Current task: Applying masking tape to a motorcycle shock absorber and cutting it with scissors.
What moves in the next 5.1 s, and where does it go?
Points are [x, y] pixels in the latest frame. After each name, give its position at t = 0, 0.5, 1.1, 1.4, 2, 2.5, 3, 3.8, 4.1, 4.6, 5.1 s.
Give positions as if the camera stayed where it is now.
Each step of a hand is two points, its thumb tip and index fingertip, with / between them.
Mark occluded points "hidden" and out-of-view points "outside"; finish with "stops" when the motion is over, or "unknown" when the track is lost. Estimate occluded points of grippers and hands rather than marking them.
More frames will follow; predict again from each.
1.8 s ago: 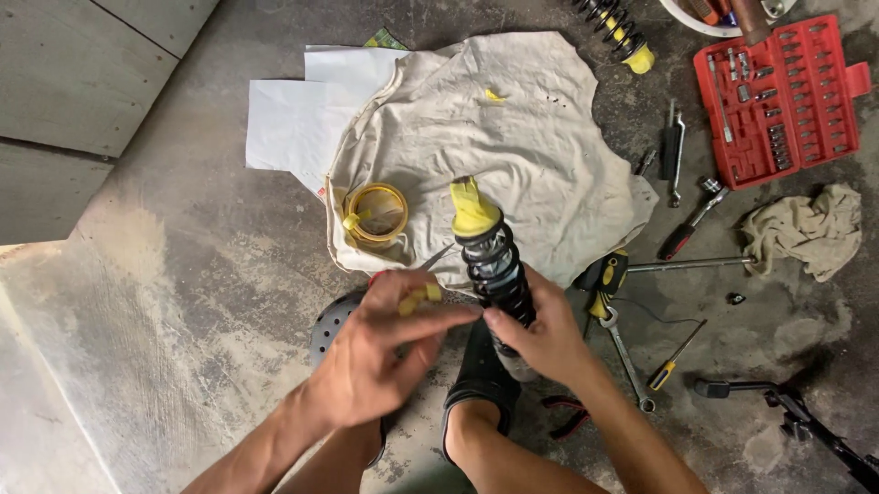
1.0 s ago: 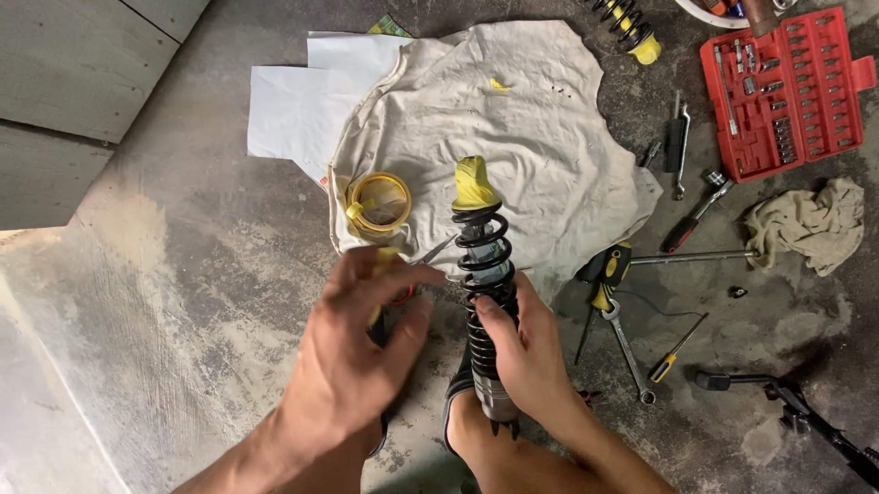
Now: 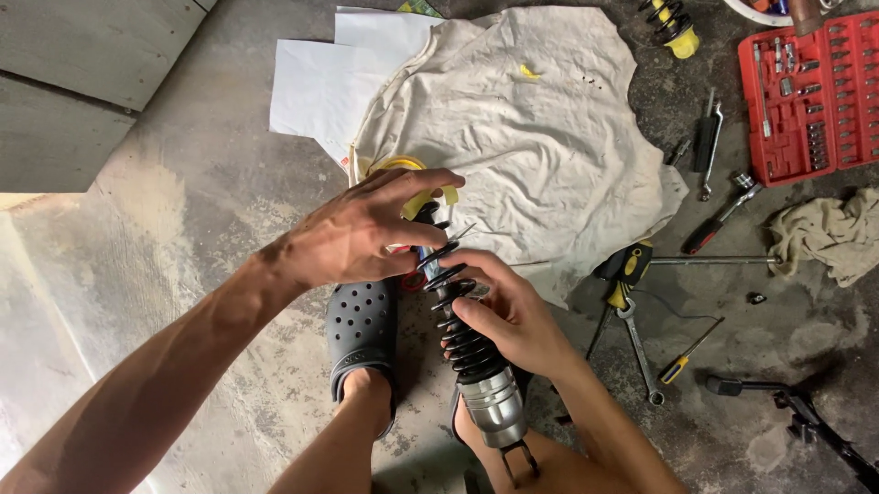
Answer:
black coil shock absorber with yellow-taped end: [459, 316] [450, 310] [456, 328] [470, 319] [482, 349] [473, 340] [477, 325] [483, 325] [481, 305] [471, 292] [447, 298]
strip of yellow masking tape: [449, 195] [439, 207] [435, 213] [343, 210] [408, 341] [372, 320] [396, 258] [415, 272] [429, 236] [439, 230] [422, 243]
left hand: [418, 265]/[445, 254] [414, 270]/[431, 243] [409, 241]/[442, 218] [408, 295]/[396, 249] [437, 336]/[416, 322] [441, 326]/[418, 316] [398, 345]/[447, 296] [421, 347]/[440, 300] [454, 309]/[450, 255] [482, 307]/[483, 271] [445, 296]/[447, 276]
right hand: [458, 305]/[452, 264] [440, 311]/[433, 278] [445, 325]/[440, 287] [467, 348]/[469, 297] [468, 394]/[480, 347] [463, 382]/[474, 334] [463, 361]/[474, 314] [464, 356]/[483, 310] [455, 346]/[521, 288] [461, 331]/[512, 249] [474, 276]/[471, 251]

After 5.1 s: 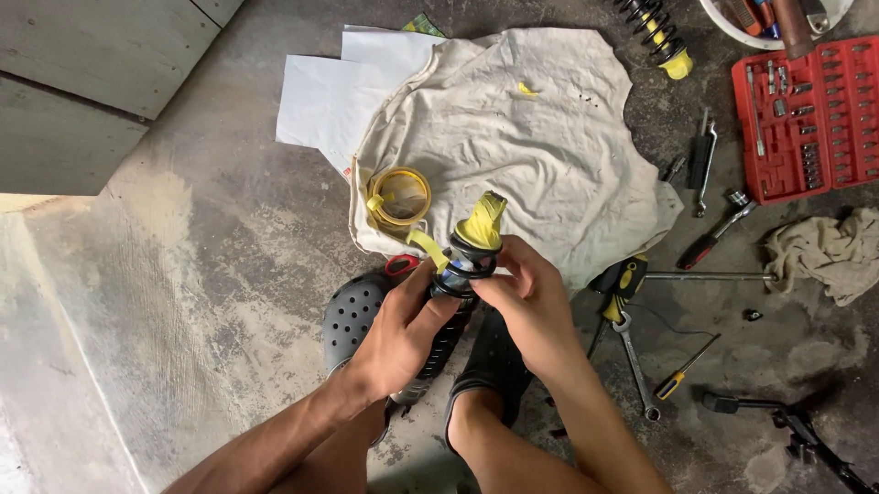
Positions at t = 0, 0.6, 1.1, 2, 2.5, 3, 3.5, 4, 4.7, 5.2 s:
black coil shock absorber with yellow-taped end: [450, 302] [445, 298] [438, 309] [454, 325] [460, 336] [458, 344] [455, 343] [457, 345] [436, 324] [431, 324]
strip of yellow masking tape: [429, 247] [424, 243] [418, 256] [435, 269] [445, 284] [449, 285] [449, 286] [455, 286] [419, 276] [413, 274]
left hand: [449, 299]/[452, 280] [451, 285]/[462, 277] [433, 277]/[454, 283] [449, 299]/[472, 305] [463, 328]/[462, 320] [455, 321]/[472, 321] [454, 320]/[468, 326] [464, 323]/[473, 330] [440, 307]/[454, 299] [430, 291]/[454, 288]
right hand: [478, 282]/[475, 257] [478, 268]/[474, 248] [465, 283]/[455, 270] [511, 291]/[458, 266] [531, 296]/[464, 268] [523, 310]/[460, 287] [526, 327]/[470, 291] [497, 347]/[476, 299] [476, 316]/[475, 285] [446, 297]/[438, 272]

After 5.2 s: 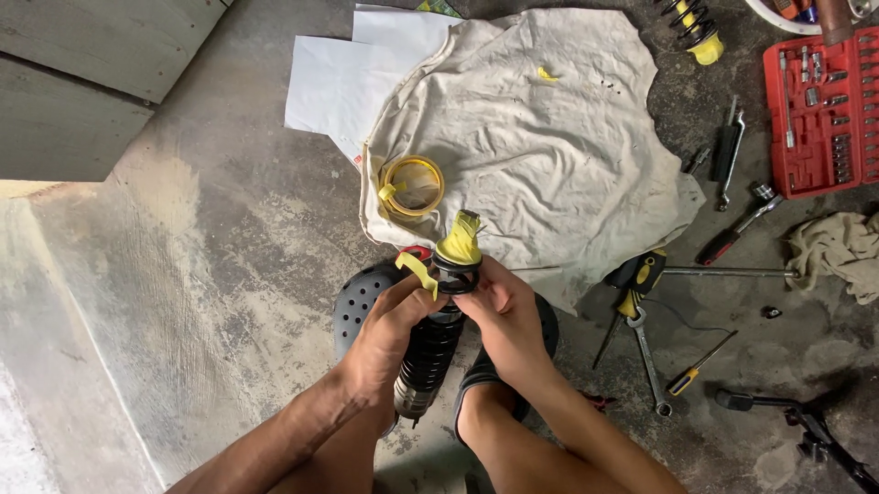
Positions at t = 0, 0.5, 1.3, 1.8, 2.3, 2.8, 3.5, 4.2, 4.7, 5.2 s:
black coil shock absorber with yellow-taped end: [437, 321] [437, 324] [425, 378] [414, 392] [411, 378] [419, 343] [433, 319] [432, 301] [430, 299] [421, 330]
strip of yellow masking tape: [418, 270] [419, 274] [477, 317] [469, 330] [462, 316] [427, 262] [421, 245] [411, 233] [402, 247] [390, 293]
left hand: [436, 289]/[461, 284] [433, 298]/[444, 305] [462, 357]/[454, 369] [457, 369]/[447, 393] [461, 349]/[463, 367] [422, 294]/[437, 322] [434, 276]/[474, 295] [419, 256]/[463, 280] [414, 269]/[453, 276] [398, 336]/[425, 290]
right hand: [452, 293]/[444, 266] [516, 290]/[550, 208] [524, 413]/[504, 345] [513, 418]/[493, 351] [505, 392]/[497, 314] [481, 319]/[498, 301] [516, 265]/[493, 245] [467, 307]/[475, 265] [456, 269]/[454, 247] [455, 308]/[445, 291]

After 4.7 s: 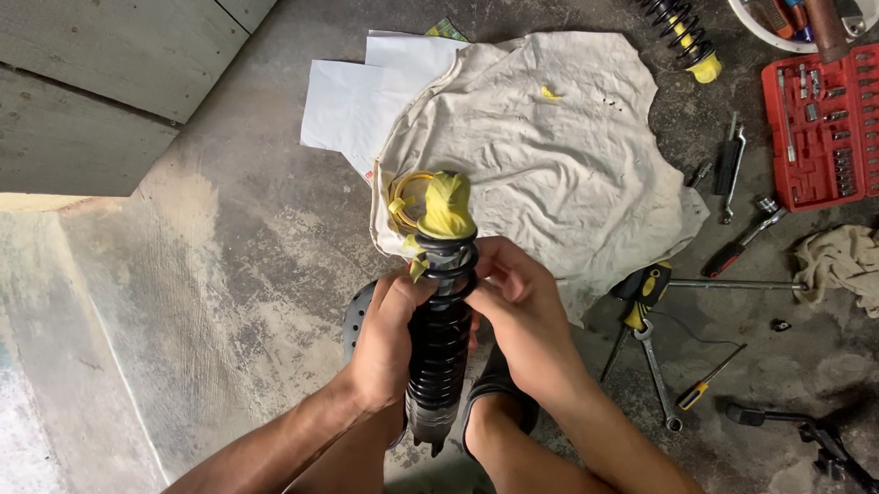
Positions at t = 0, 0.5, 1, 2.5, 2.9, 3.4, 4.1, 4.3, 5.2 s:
black coil shock absorber with yellow-taped end: [441, 309] [432, 340] [441, 293] [497, 306] [510, 313] [493, 318] stops
strip of yellow masking tape: [416, 259] [404, 303] [398, 271] [480, 280] [398, 293] [413, 232] [410, 242] [419, 250] [424, 258]
left hand: [427, 279]/[463, 287] [411, 342]/[436, 301] [415, 296]/[411, 235] [459, 289]/[459, 281] [403, 314]/[401, 296] [478, 297]/[415, 218] [460, 291]/[416, 230] [464, 300]/[421, 240] [469, 297]/[427, 248]
right hand: [466, 281]/[465, 261] [464, 320]/[456, 303] [415, 347]/[438, 271] [497, 292]/[478, 280] [508, 295]/[496, 292] [477, 312]/[480, 301] [526, 304]/[486, 297] [508, 313]/[482, 300] [494, 312]/[484, 306]

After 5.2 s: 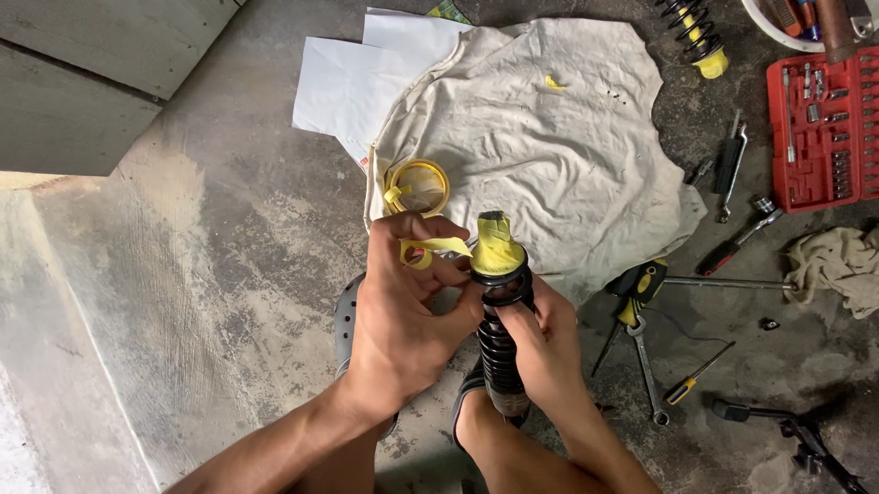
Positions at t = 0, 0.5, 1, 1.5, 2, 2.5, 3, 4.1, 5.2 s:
black coil shock absorber with yellow-taped end: [504, 316] [505, 308] [506, 305] [492, 302] [491, 301] [496, 309] [492, 309] [490, 303] [497, 312]
strip of yellow masking tape: [431, 248] [416, 255] [414, 244] [422, 256] [423, 256] [445, 285] [441, 281] [438, 275] [458, 279]
left hand: [477, 289]/[435, 237] [472, 289]/[421, 235] [475, 288]/[434, 228] [469, 295]/[446, 244] [464, 292]/[441, 242] [464, 294]/[451, 283] [472, 294]/[456, 288] [467, 276]/[472, 270] [445, 284]/[455, 272]
right hand: [499, 304]/[488, 297] [502, 289]/[490, 292] [494, 297]/[492, 291] [488, 300]/[492, 298] [488, 291]/[477, 284] [497, 284]/[477, 283] [492, 283]/[474, 285] [485, 289]/[490, 290] [496, 287]/[478, 287]

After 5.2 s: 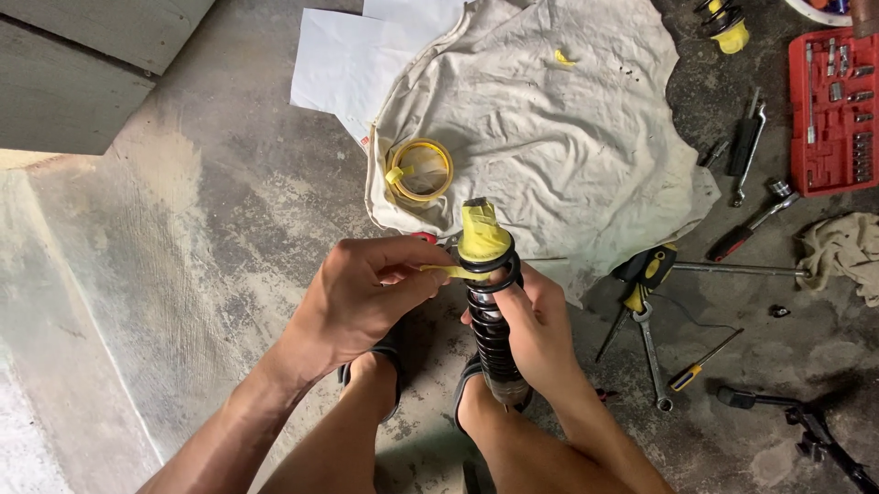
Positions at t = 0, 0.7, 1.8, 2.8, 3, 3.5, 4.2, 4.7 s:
strip of yellow masking tape: [455, 272] [455, 281] [462, 273] [455, 274] [457, 269] [463, 275] [445, 273] [437, 272]
left hand: [440, 277]/[451, 264] [426, 299]/[445, 255] [472, 303]/[448, 251] [433, 328]/[452, 298] [444, 337]/[460, 289] [450, 348]/[480, 303] [456, 291]/[455, 280] [467, 282]/[448, 278]
right hand: [494, 278]/[475, 278] [503, 280]/[476, 297] [502, 289]/[474, 293] [509, 303]/[469, 296] [512, 300]/[470, 293] [507, 304]/[475, 288] [503, 306]/[473, 304] [504, 303]/[473, 295]

